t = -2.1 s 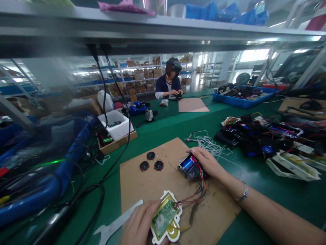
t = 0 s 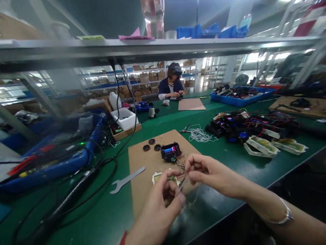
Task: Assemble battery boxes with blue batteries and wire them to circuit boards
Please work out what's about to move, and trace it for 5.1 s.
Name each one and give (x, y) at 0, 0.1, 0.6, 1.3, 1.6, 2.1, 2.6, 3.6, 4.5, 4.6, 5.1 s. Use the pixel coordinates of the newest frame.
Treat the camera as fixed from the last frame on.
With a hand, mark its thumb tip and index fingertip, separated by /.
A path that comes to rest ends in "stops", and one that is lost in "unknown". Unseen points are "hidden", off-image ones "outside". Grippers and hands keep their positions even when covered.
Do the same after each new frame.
white housing with green circuit board: (162, 179) (162, 179) (167, 183) (172, 170) (175, 169) (176, 167) (177, 171) (192, 196) stops
thin white rubber gasket: (185, 187) (180, 197) (170, 196) (174, 178) (176, 176) (176, 172) (177, 171) (181, 171) (177, 156) (178, 157) (172, 147)
left hand: (185, 196)/(180, 175) (174, 200)/(172, 186) (153, 193)/(158, 176) (161, 168)/(162, 166) (165, 169)/(164, 165) (160, 167)/(163, 165) (162, 169)/(167, 164) (172, 166)/(173, 168) (169, 157)/(171, 157) (170, 158)/(172, 158) (165, 148)/(164, 148)
right hand: (190, 179)/(189, 176) (187, 194)/(185, 187) (186, 189)/(183, 189) (189, 172)/(192, 175) (191, 173)/(191, 172) (192, 172)/(190, 168) (196, 174)/(190, 172) (195, 163)/(194, 162) (189, 151)/(186, 153) (189, 151)/(186, 152) (180, 141)/(182, 141)

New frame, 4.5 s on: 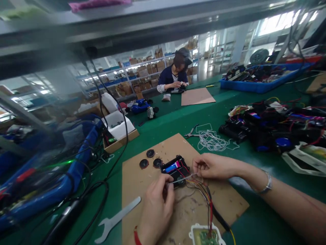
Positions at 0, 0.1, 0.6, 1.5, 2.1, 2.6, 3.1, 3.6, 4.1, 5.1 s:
thin white rubber gasket: (183, 184) (184, 185) (174, 170) (175, 171) (175, 170) (171, 171) (173, 171) stops
left hand: (172, 186)/(174, 186) (173, 187)/(175, 187) (164, 171)/(163, 170) (163, 168)/(164, 168) (163, 167)/(163, 168) (160, 170)/(162, 172) (162, 168)/(162, 168) (161, 167)/(163, 168) (162, 167)/(163, 167) (156, 174)/(164, 167)
right hand: (200, 174)/(196, 176) (199, 171)/(195, 174) (186, 160)/(188, 159) (184, 164)/(185, 160) (180, 162)/(176, 161) (180, 161)/(180, 162) (180, 159)/(183, 159) (179, 159)/(183, 156) (180, 159)/(177, 154) (178, 160)/(177, 157)

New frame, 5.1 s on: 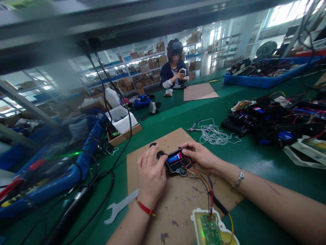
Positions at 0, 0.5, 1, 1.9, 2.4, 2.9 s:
left hand: (160, 163)/(167, 157) (157, 184)/(170, 173) (167, 183)/(179, 173) (180, 179)/(191, 165) (179, 177)/(190, 163) (177, 183)/(191, 171)

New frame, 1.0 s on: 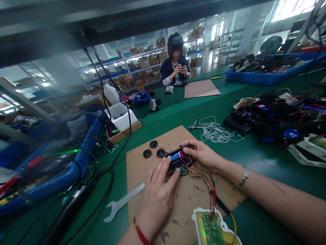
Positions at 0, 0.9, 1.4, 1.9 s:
left hand: (168, 182)/(180, 171) (181, 177)/(192, 164) (179, 176)/(192, 161) (178, 182)/(193, 169)

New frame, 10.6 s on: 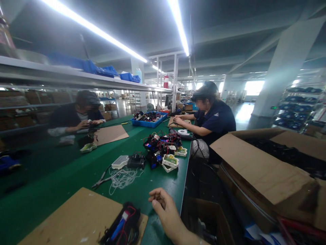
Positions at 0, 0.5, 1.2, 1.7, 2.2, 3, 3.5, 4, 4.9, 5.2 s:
black battery box with blue battery: (123, 226) (123, 226) (123, 226) (123, 226) (123, 226) (102, 219) (99, 222) (99, 222) (99, 222) (96, 227)
right hand: (153, 200)/(151, 194) (169, 194)/(166, 190) (254, 241)/outside (157, 205)/(151, 197) (111, 204)/(99, 204) (100, 208)/(97, 210) (104, 189)/(103, 195) (102, 199)/(104, 207) (102, 195)/(99, 198) (98, 222)/(93, 214)

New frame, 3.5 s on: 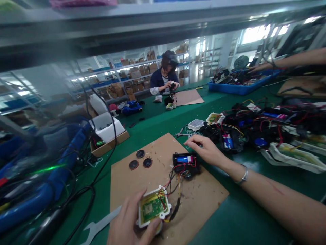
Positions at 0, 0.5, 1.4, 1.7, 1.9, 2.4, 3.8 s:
black battery box with blue battery: (185, 163) (185, 163) (185, 163) (179, 167) (179, 169) (181, 171) (176, 173)
right hand: (187, 143)/(184, 147) (184, 150)/(184, 157) (185, 148)/(181, 147) (182, 165)/(177, 156) (180, 160)/(177, 162) (180, 161)/(177, 163) (187, 167)/(182, 166)

